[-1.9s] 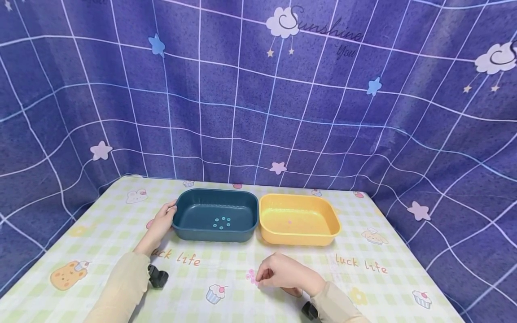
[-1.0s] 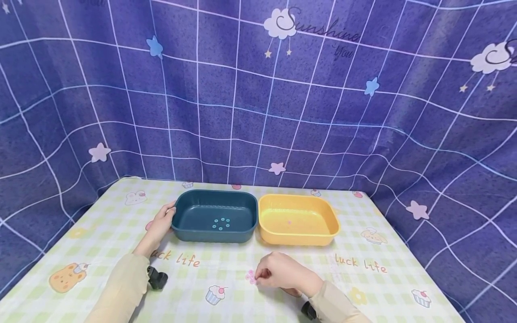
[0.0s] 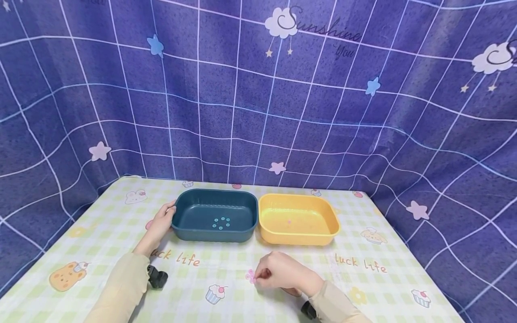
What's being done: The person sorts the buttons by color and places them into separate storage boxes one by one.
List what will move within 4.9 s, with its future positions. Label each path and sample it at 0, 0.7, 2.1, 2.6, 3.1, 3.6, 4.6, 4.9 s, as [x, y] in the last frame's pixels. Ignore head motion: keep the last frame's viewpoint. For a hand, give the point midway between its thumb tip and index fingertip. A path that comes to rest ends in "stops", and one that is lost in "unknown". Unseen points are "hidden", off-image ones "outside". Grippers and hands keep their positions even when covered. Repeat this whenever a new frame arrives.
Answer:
small pink button: [255, 279] [256, 266] [268, 229] [274, 225] [279, 221] [283, 220] [294, 220] [296, 220]
right hand: [251, 281] [252, 268] [264, 231] [269, 226] [274, 222] [279, 222] [289, 221] [291, 220]

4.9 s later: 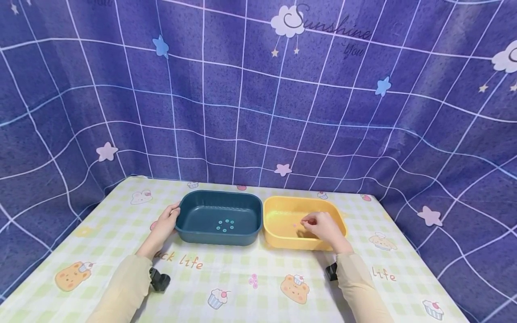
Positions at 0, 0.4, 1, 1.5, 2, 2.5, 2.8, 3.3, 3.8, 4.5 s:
right hand: [296, 223] [296, 222] [295, 222] [294, 221] [285, 222] [277, 227] [271, 230] [262, 237] [254, 247] [247, 256]

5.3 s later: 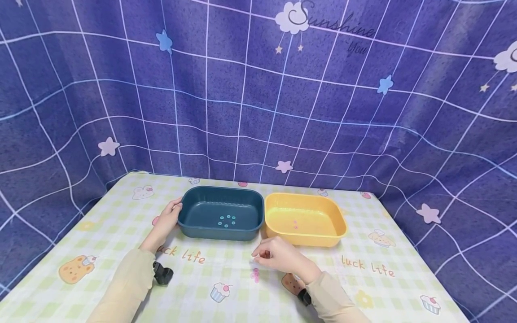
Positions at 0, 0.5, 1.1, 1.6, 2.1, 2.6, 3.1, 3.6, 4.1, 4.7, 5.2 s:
small pink button: [256, 270] [256, 270] [256, 270] [256, 270] [256, 270] [256, 270] [256, 269] [255, 268] [256, 266] [257, 254] [260, 244]
right hand: [249, 259] [249, 261] [254, 262] [254, 264] [252, 265] [252, 269] [250, 271] [250, 270] [250, 266] [253, 255] [255, 247]

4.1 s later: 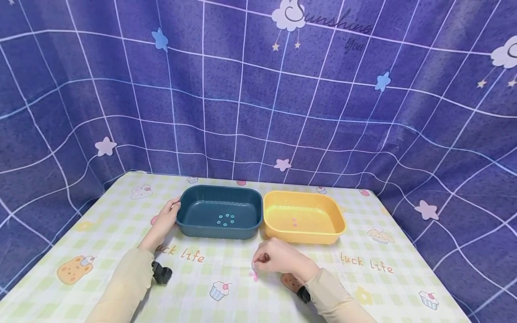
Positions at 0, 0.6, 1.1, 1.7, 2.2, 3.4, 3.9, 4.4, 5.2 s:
small pink button: [254, 265] [256, 252] [259, 242] [264, 231] [272, 224] [291, 216] [298, 217] [302, 218] [304, 219]
right hand: [249, 264] [251, 254] [254, 246] [259, 233] [266, 227] [287, 219] [294, 219] [297, 219] [299, 219]

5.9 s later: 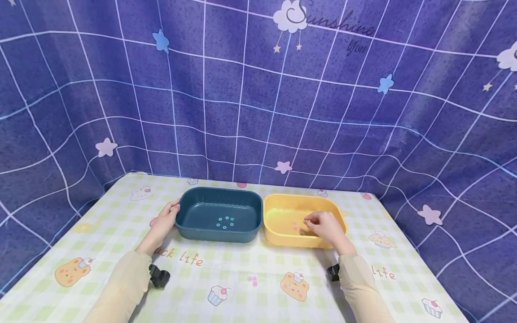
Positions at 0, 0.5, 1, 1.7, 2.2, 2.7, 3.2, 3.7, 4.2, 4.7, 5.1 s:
right hand: [299, 222] [299, 222] [294, 220] [283, 223] [275, 226] [266, 232] [258, 241] [252, 248] [247, 255] [244, 263] [244, 267]

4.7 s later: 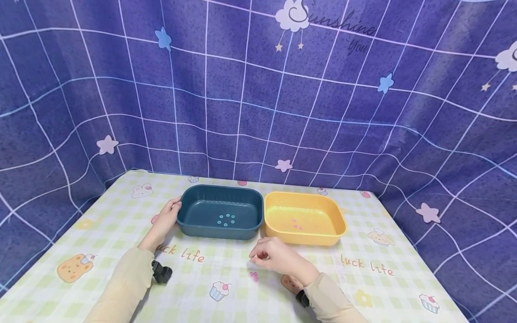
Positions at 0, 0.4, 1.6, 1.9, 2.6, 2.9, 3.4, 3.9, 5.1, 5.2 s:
small pink button: [251, 274] [251, 274] [251, 275] [250, 275] [249, 272] [249, 270] [250, 261] [256, 248] [278, 226] [280, 224]
right hand: [246, 260] [246, 264] [245, 277] [245, 277] [245, 274] [244, 270] [245, 261] [251, 249] [274, 227] [275, 226]

